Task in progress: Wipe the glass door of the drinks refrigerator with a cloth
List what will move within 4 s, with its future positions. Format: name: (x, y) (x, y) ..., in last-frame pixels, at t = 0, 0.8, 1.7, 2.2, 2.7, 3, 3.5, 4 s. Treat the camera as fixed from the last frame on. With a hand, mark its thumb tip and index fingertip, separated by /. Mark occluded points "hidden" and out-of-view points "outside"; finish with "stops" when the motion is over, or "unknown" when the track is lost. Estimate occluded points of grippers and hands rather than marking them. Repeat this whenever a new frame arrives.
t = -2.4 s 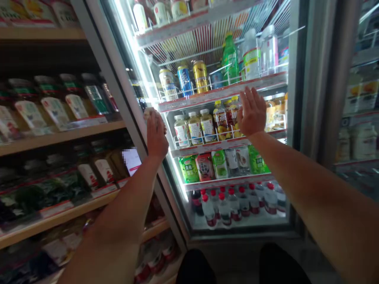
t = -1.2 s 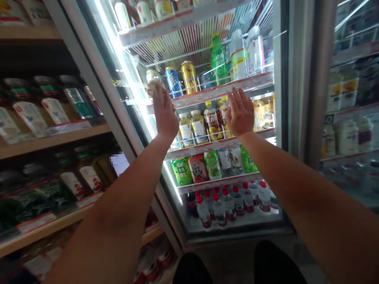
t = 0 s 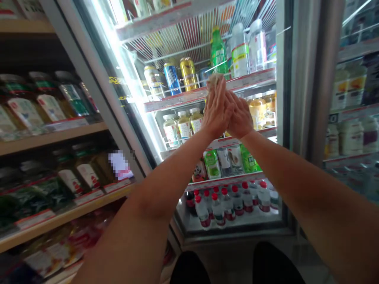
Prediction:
crumpled beige cloth: (216, 82) (221, 93) (261, 42) (241, 39) (219, 46) (206, 50) (188, 63) (177, 76)
left hand: (231, 102)/(225, 76) (185, 119)/(180, 100) stops
right hand: (222, 114)/(219, 94) (225, 110)/(218, 95) (253, 72)/(262, 42) (233, 64)/(237, 40) unknown

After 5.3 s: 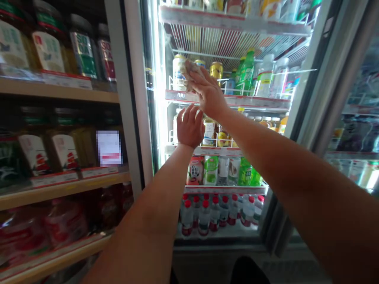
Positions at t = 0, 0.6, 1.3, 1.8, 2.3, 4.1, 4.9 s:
crumpled beige cloth: (192, 75) (173, 84) (199, 90) (226, 94) (245, 91) hidden (214, 80)
right hand: (196, 92)/(183, 82) (178, 95)/(166, 90) (206, 101)/(194, 96) (228, 108)/(217, 102) (244, 108)/(235, 100) unknown

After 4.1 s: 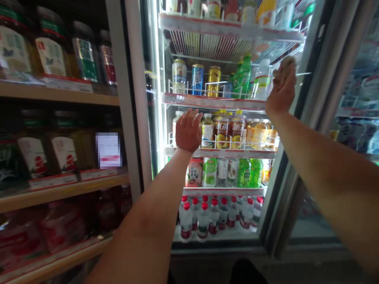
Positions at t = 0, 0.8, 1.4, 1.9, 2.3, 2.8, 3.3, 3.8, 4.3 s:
crumpled beige cloth: hidden (212, 84) (199, 81) (191, 78) (192, 98) (217, 96) (262, 97) (284, 112) (291, 121)
left hand: (198, 126)/(203, 114) (196, 127)/(196, 112) (196, 126)/(194, 113) (196, 126)/(196, 114) (194, 125)/(192, 114) (195, 125)/(194, 114) (196, 124)/(196, 111) stops

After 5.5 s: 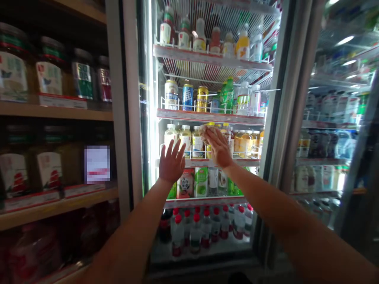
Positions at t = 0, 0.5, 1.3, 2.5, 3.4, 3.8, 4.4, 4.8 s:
crumpled beige cloth: (208, 133) (182, 137) (165, 142) (216, 157) (248, 159) (264, 156) (239, 166) (216, 172)
left hand: (184, 156)/(186, 143) (178, 169)/(178, 156) (177, 170)/(177, 158) (176, 169)/(177, 155) (177, 168)/(178, 155) (177, 169)/(178, 156) (175, 177)/(176, 164) (173, 183)/(175, 170)
right hand: (213, 140)/(205, 130) (192, 144)/(180, 137) (175, 149)/(159, 143) (222, 164)/(212, 158) (251, 168)/(246, 158) (262, 167)/(263, 157) (242, 177)/(238, 167) (220, 181)/(214, 172)

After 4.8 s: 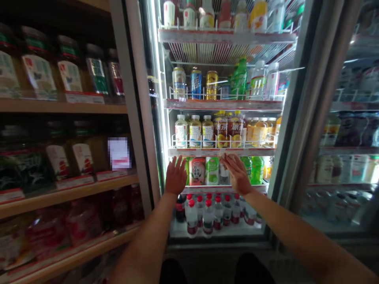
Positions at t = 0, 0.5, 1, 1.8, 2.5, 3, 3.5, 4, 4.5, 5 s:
crumpled beige cloth: (226, 161) (198, 164) (191, 166) (182, 187) (190, 173) (208, 166) (222, 169) (228, 172) (241, 180) (235, 184)
left hand: (184, 170)/(186, 159) (186, 172)/(186, 160) (199, 179)/(202, 165) (184, 188)/(187, 175) (193, 178)/(194, 164) (212, 175)/(220, 164) (226, 176)/(235, 168) (231, 178)/(241, 171) (239, 183)/(249, 178) (241, 186)/(246, 181)
right hand: (230, 170)/(224, 160) (203, 172)/(193, 164) (204, 171)/(198, 160) (244, 177)/(245, 166) (242, 180)/(248, 169) (243, 181)/(247, 170) (245, 183)/(248, 172) (247, 185)/(248, 174) (246, 187)/(246, 175) (262, 181)/(265, 168)

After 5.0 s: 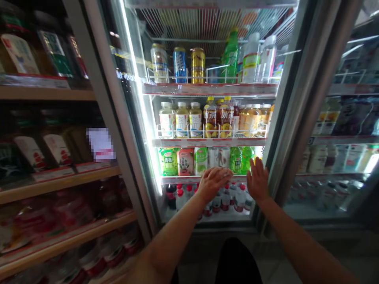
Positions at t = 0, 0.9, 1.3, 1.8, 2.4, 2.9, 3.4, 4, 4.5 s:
crumpled beige cloth: (219, 176) (187, 181) (176, 181) (161, 174) (154, 159) (165, 151) (178, 151) (191, 145) (203, 138)
left hand: (225, 178)/(231, 172) (191, 182)/(196, 178) (175, 182)/(181, 177) (158, 179)/(163, 169) (155, 166)/(150, 153) (164, 158)/(158, 144) (175, 156)/(174, 142) (185, 153)/(191, 139) (196, 146)/(203, 134)
right hand: (248, 172)/(252, 160) (234, 164)/(239, 151) (226, 162)/(229, 149) stops

